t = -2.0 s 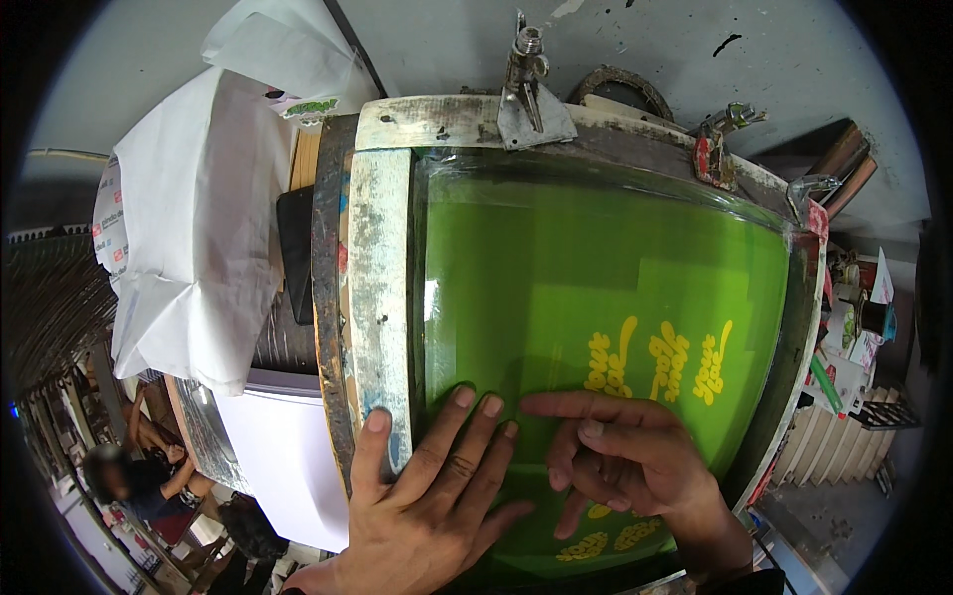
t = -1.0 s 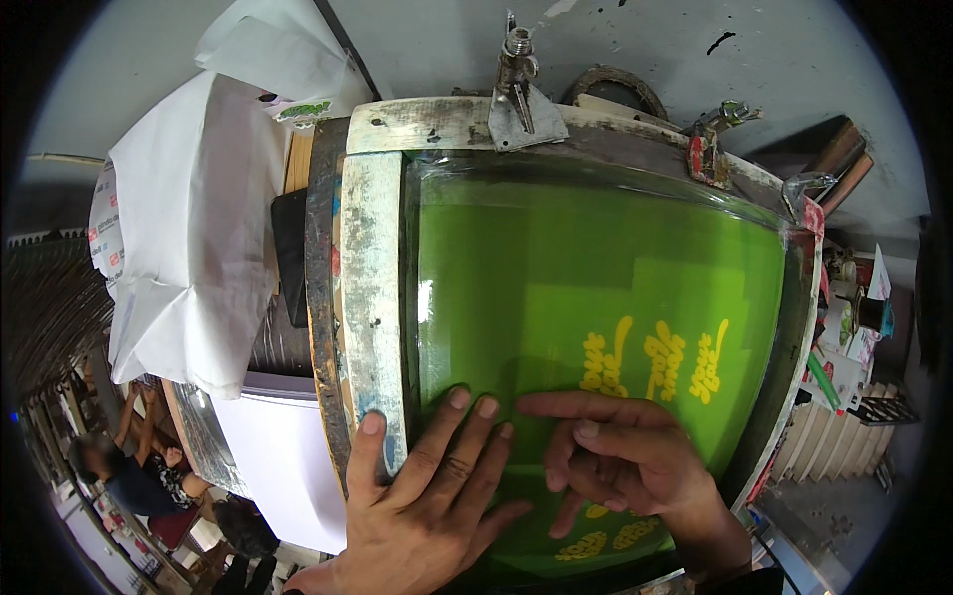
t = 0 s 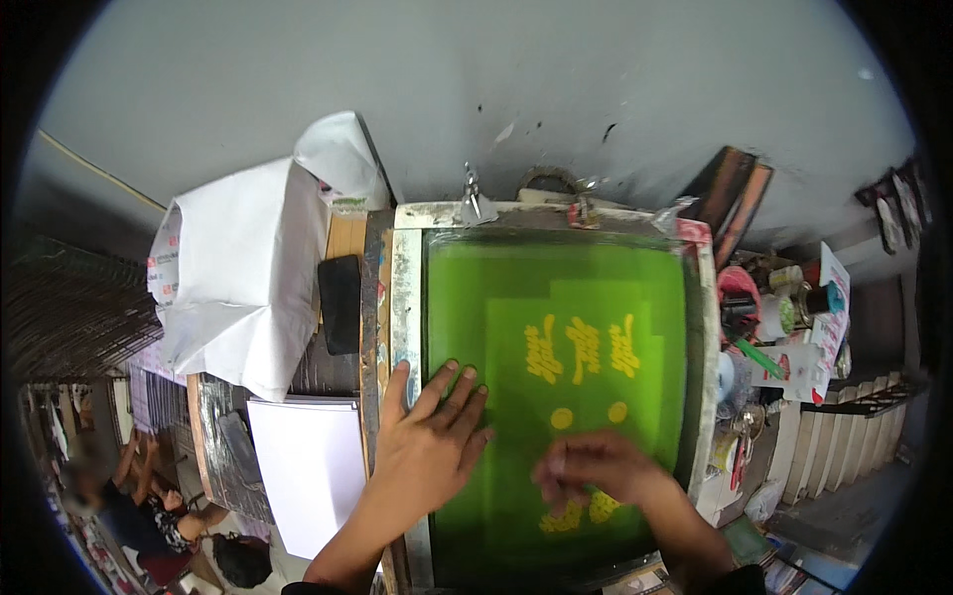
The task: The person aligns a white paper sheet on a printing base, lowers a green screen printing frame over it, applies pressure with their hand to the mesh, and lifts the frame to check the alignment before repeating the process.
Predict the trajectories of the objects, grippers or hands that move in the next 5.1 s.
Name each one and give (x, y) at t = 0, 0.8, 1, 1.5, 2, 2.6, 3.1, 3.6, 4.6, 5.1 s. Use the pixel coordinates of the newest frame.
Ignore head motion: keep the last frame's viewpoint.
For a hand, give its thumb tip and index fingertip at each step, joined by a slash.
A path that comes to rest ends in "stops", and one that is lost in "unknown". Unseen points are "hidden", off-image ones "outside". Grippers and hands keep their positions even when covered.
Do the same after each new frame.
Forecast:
green screen printing frame: (557, 402) (583, 425) (662, 432) (872, 289) (891, 279) (903, 311) (810, 380) (559, 405) (553, 400) (553, 400)
white paper sheet: hidden hidden outside (675, 552) (664, 536) (651, 517) outside hidden hidden hidden
left hand: (484, 435)/(478, 397) (292, 464)/(280, 413) (468, 439)/(441, 391) (617, 335)/(584, 279) unknown
right hand: (553, 478)/(534, 475) outside/(682, 591) outside/(807, 561) unknown

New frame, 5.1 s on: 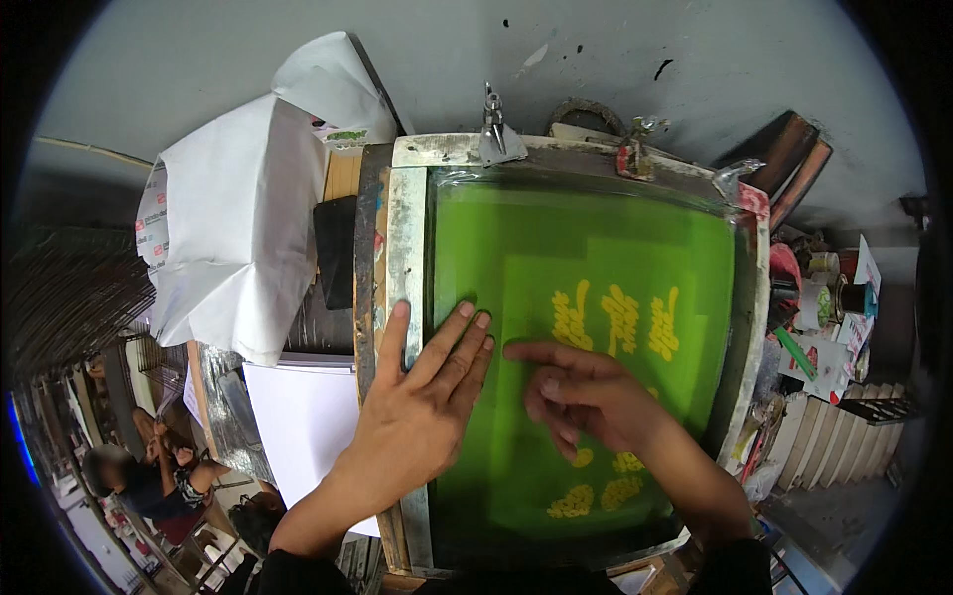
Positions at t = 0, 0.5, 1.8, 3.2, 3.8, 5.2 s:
left hand: (463, 398)/(481, 348) (465, 410)/(478, 365) (475, 422)/(484, 375) (475, 422)/(481, 377) (475, 421)/(482, 375) (474, 403)/(478, 360)

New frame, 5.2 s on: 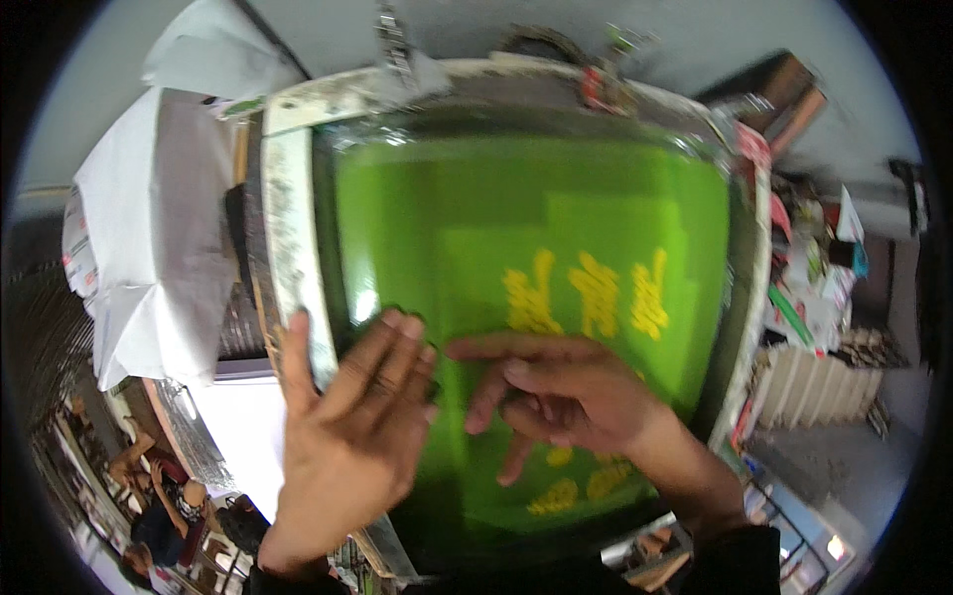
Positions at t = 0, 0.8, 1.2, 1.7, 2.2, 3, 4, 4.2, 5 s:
green screen printing frame: (533, 354) (533, 354) (533, 354) (536, 352) outside hidden hidden hidden hidden
white paper sheet: hidden hidden hidden hidden outside (613, 466) (540, 375) stops
narrow white paper guide strip: hidden hidden hidden hidden hidden (650, 329) (645, 335) (649, 339) (702, 444)
left hand: (422, 414)/(419, 363) (399, 367)/(398, 315) (406, 333)/(395, 283) (414, 324)/(393, 279) (95, 464)/(69, 412) (627, 291)/(623, 230) (630, 302)/(651, 245) (628, 307)/(651, 249) (632, 320)/(649, 252)
right hand: (522, 371)/(463, 360) (632, 468)/(628, 431) (652, 457)/(648, 434) (592, 508)/(606, 491) outside unknown

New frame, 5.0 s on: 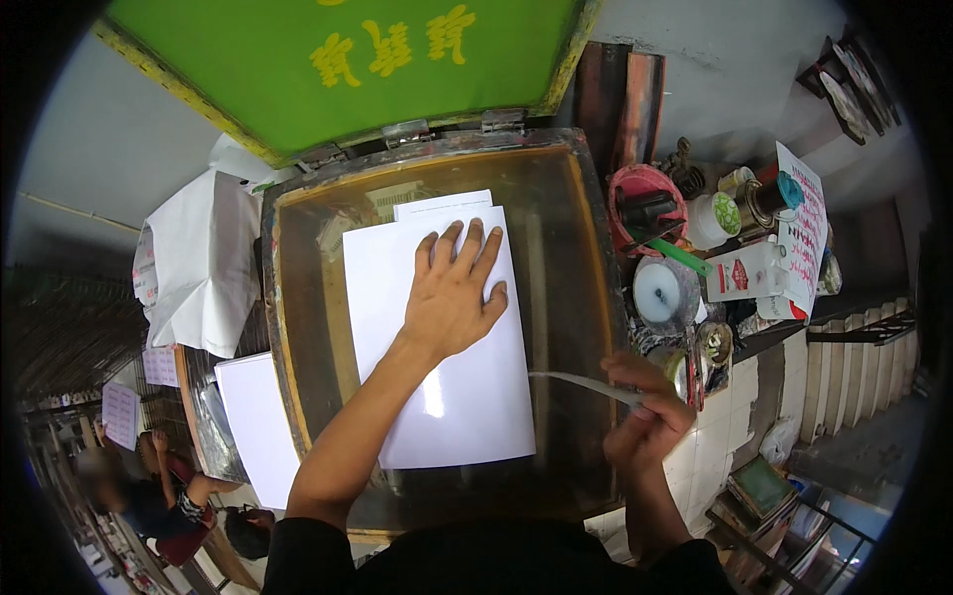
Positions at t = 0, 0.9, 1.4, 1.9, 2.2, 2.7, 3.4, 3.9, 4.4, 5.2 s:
narrow white paper guide strip: (588, 384) (531, 318) stops
left hand: (498, 286)/(494, 232) (501, 294)/(506, 268) (497, 294)/(506, 268) (496, 298)/(516, 265) (500, 299)/(515, 265) (506, 306)/(514, 265) (517, 331)/(514, 266) (518, 330)/(514, 266) (518, 328)/(515, 266) (514, 309)/(512, 264)
right hand: (615, 383)/(623, 377) (536, 285)/(542, 281) (534, 280)/(539, 281) (532, 281)/(536, 274) (538, 316)/(544, 305) (539, 335)/(543, 335) (542, 362)/(545, 364) (541, 364)/(553, 360) (535, 370)/(555, 365) (537, 375)/(548, 367)

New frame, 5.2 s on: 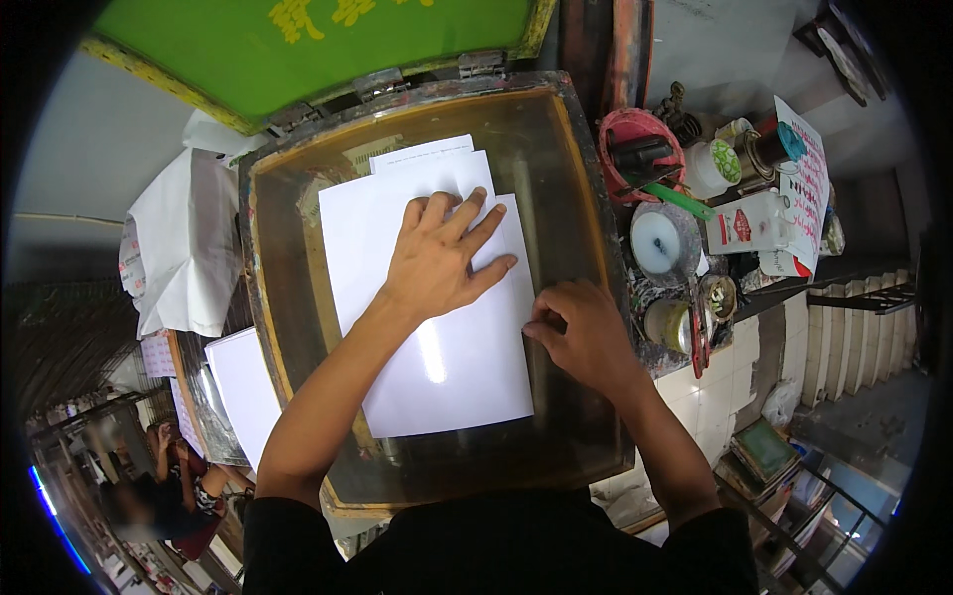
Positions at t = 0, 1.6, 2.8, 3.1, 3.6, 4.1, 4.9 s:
green screen printing frame: (328, 21) outside (431, 287) stops
left hand: (503, 259)/(498, 212) (471, 191)/(483, 169) (301, 437)/(286, 408) (333, 428)/(319, 397) (352, 413)/(341, 380) (326, 345)/(323, 307) (324, 321)/(331, 277)

